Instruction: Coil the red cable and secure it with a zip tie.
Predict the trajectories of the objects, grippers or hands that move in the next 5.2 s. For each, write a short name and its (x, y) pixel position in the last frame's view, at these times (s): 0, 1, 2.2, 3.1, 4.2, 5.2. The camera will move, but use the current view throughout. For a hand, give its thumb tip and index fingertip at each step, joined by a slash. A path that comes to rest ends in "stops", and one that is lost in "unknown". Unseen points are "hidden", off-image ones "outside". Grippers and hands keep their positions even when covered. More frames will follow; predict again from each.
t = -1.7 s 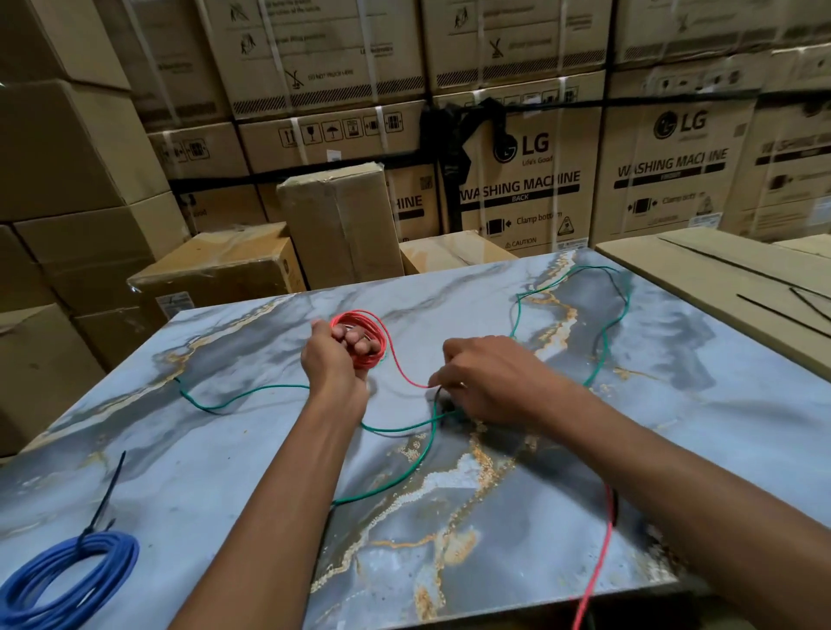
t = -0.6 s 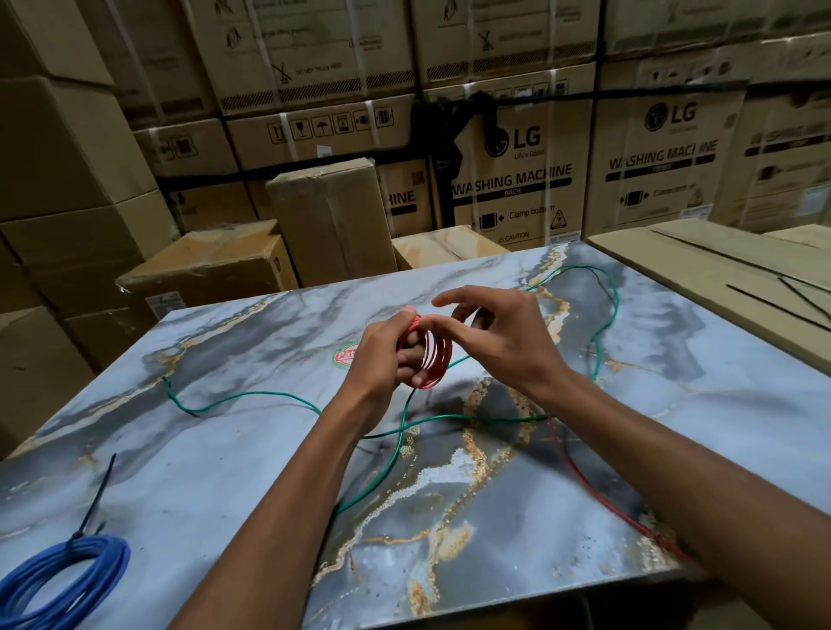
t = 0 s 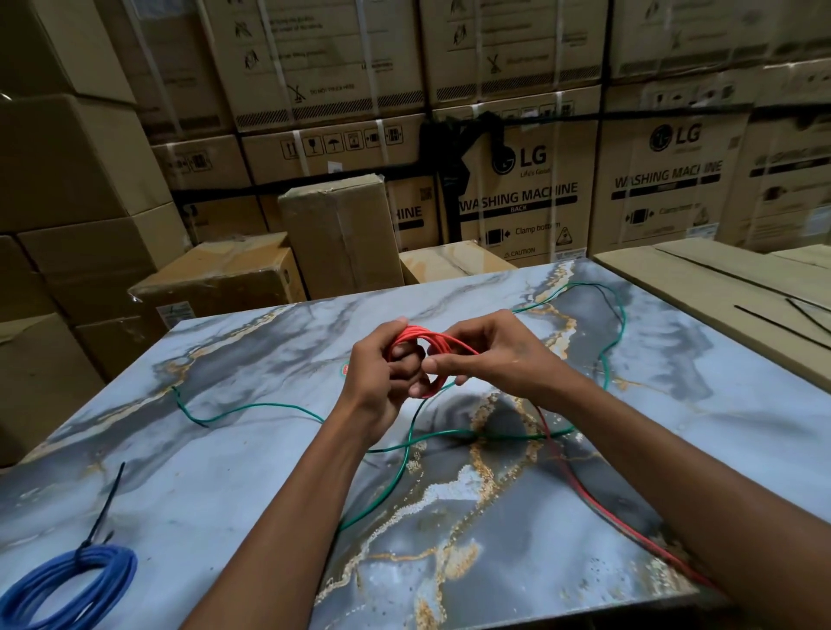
red cable: (426, 356) (436, 360) (442, 384) (370, 331) (410, 357) (435, 357)
left hand: (403, 318)/(394, 356) (414, 335)/(434, 353) (427, 349)/(440, 375) (347, 320)/(344, 324) (391, 320)/(409, 355) (412, 319)/(416, 350)
right hand: (431, 363)/(428, 353) (448, 343)/(438, 339) (510, 287)/(507, 303) (473, 334)/(452, 322) (440, 399)/(420, 396) (451, 317)/(439, 340)

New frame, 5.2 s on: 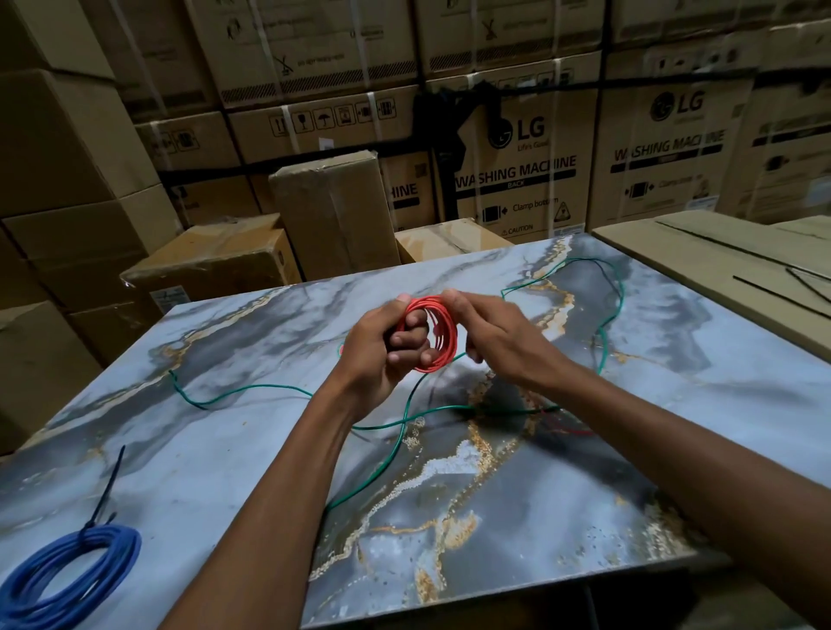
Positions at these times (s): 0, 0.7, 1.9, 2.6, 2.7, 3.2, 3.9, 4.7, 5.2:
red cable: (432, 334) (433, 334) (380, 325) (411, 333) (412, 339) (444, 351) (431, 336) (446, 340) (468, 345)
left hand: (408, 296)/(413, 326) (405, 294)/(413, 324) (340, 293)/(365, 317) (396, 290)/(421, 329) (403, 293)/(430, 327) (420, 297)/(443, 335) (408, 294)/(411, 329) (421, 299)/(446, 323) (443, 302)/(468, 326)
right hand: (447, 293)/(436, 317) (436, 297)/(436, 330) (448, 378)/(437, 376) (425, 353)/(416, 341) (430, 343)/(421, 330) (429, 324)/(432, 314) (454, 300)/(441, 320) (446, 296)/(455, 319) (471, 293)/(467, 317)

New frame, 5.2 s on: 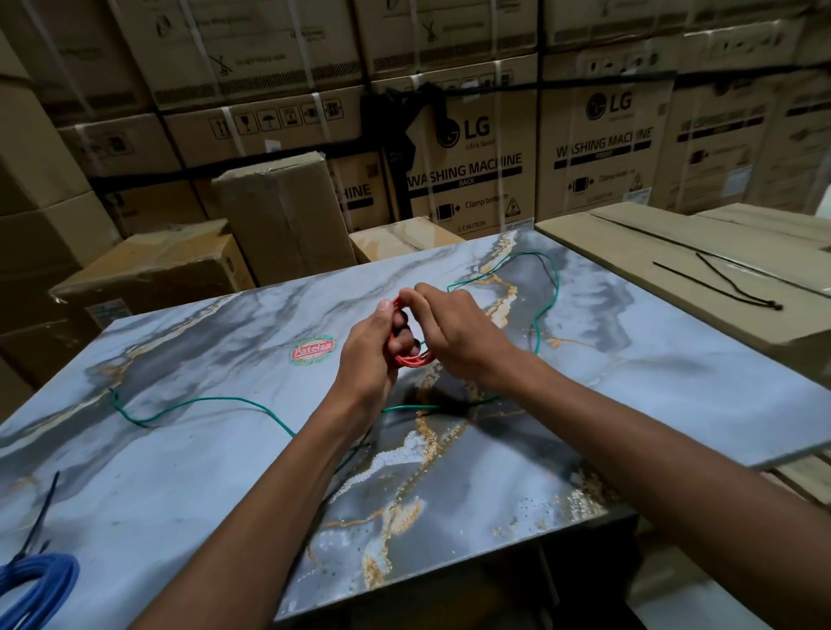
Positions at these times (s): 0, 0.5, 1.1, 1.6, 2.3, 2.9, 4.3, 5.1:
red cable: (410, 340) (421, 325) (531, 307) (604, 305) (603, 309) (605, 311) (437, 294) (379, 320)
black zip tie: (713, 288) (713, 288) (713, 288) (707, 290) (700, 291) (672, 304) (509, 310) (427, 344)
left hand: (384, 300)/(408, 322) (397, 299)/(418, 321) (505, 260)/(530, 296) (579, 262)/(587, 294) (578, 268)/(587, 304) (586, 268)/(587, 308) (408, 255)/(423, 295) (350, 286)/(369, 322)
right hand: (410, 290)/(409, 314) (426, 294)/(432, 315) (538, 272)/(527, 293) (677, 246)/(676, 288) (738, 290)/(731, 280) (711, 299)/(695, 288) (509, 296)/(488, 291) (405, 332)/(411, 355)

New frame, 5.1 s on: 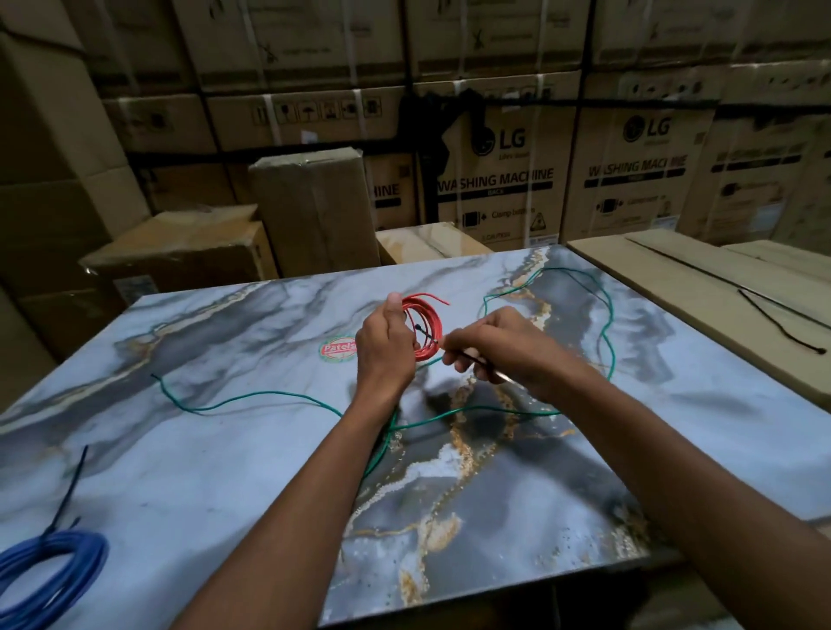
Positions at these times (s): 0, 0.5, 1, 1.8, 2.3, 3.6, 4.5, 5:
red cable: (419, 326) (438, 328) (430, 327) (439, 330) (442, 337) (424, 339) (435, 343) (435, 346)
black zip tie: (467, 356) (467, 348) (473, 352) (451, 390) (440, 403) (422, 421) (430, 427) (427, 427)
left hand: (393, 289)/(409, 327) (415, 291)/(427, 325) (412, 289)/(428, 313) (422, 294)/(439, 317) (425, 296)/(444, 314) (394, 296)/(410, 329) (413, 300)/(434, 333) (413, 307)/(427, 341)
right hand: (447, 342)/(450, 365) (442, 328)/(430, 345) (455, 349)/(459, 340) (449, 327)/(457, 301) (453, 281)/(421, 287) (424, 311)/(406, 293) (441, 313)/(423, 304) (432, 316)/(419, 305)

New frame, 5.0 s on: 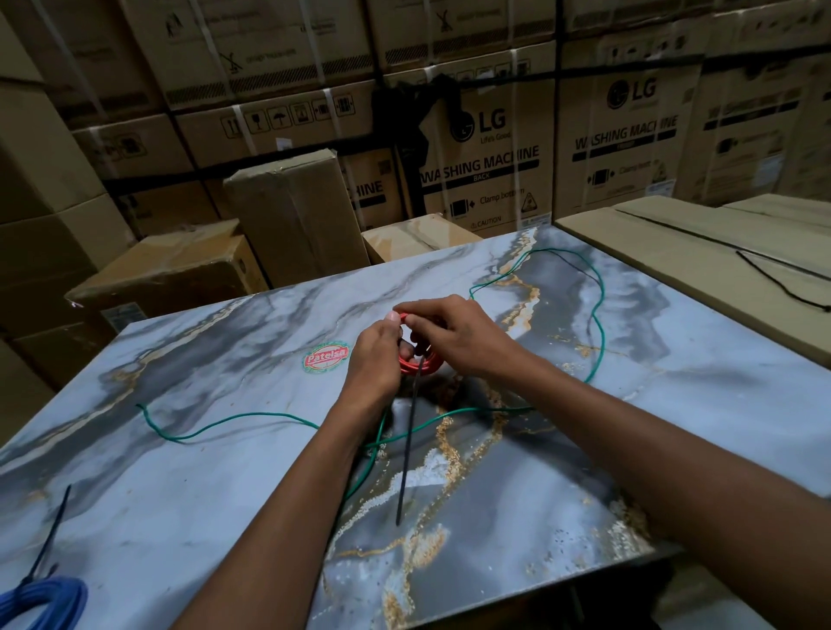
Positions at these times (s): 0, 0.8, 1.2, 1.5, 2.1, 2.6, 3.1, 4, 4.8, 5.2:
red cable: (417, 347) (410, 344) (394, 336) (389, 334) (401, 327) (408, 330) (404, 340) (418, 350) (428, 353) (428, 354)
black zip tie: (409, 435) (410, 434) (470, 350) (457, 332) (432, 352) (422, 353) (415, 369) (432, 315) (447, 329) (450, 333)
left hand: (389, 309)/(408, 343) (387, 309)/(401, 341) (366, 303)/(383, 329) (357, 302)/(376, 327) (375, 296)/(387, 322) (391, 303)/(398, 332) (393, 309)/(409, 328) (398, 313)/(413, 327) (411, 315)/(426, 331) (413, 314)/(427, 331)
right hand: (409, 316)/(397, 306) (403, 403)/(437, 387) (426, 361)/(423, 349) (431, 337)/(435, 337) (404, 329)/(400, 348) (412, 332)/(394, 345) (407, 344)/(396, 340) (430, 287)/(428, 273) (434, 291)/(427, 281) (433, 293)/(427, 284)

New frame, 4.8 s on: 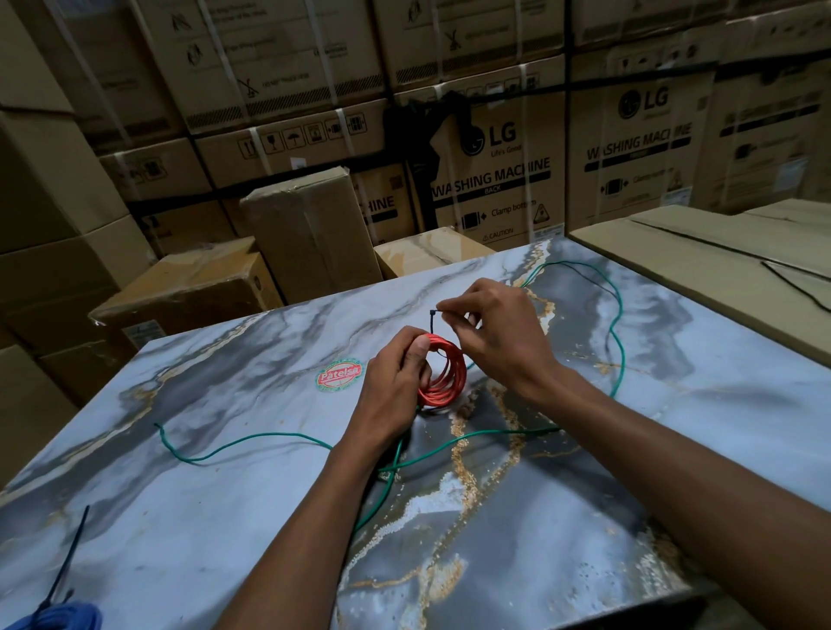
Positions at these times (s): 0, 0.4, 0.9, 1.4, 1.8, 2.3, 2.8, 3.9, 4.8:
red cable: (441, 372) (442, 373) (444, 374) (444, 374) (444, 375) (445, 376) (447, 378) (443, 378) (445, 388)
black zip tie: (461, 347) (464, 351) (466, 353) (467, 353) (469, 356) (468, 355) (472, 356) (466, 356) (469, 362)
right hand: (447, 309)/(440, 298) (446, 311)/(440, 301) (448, 310)/(441, 300) (449, 307)/(442, 301) (450, 309)/(441, 304) (448, 310)/(441, 303) (449, 321)/(432, 298) (447, 327)/(434, 314) (452, 327)/(436, 316)

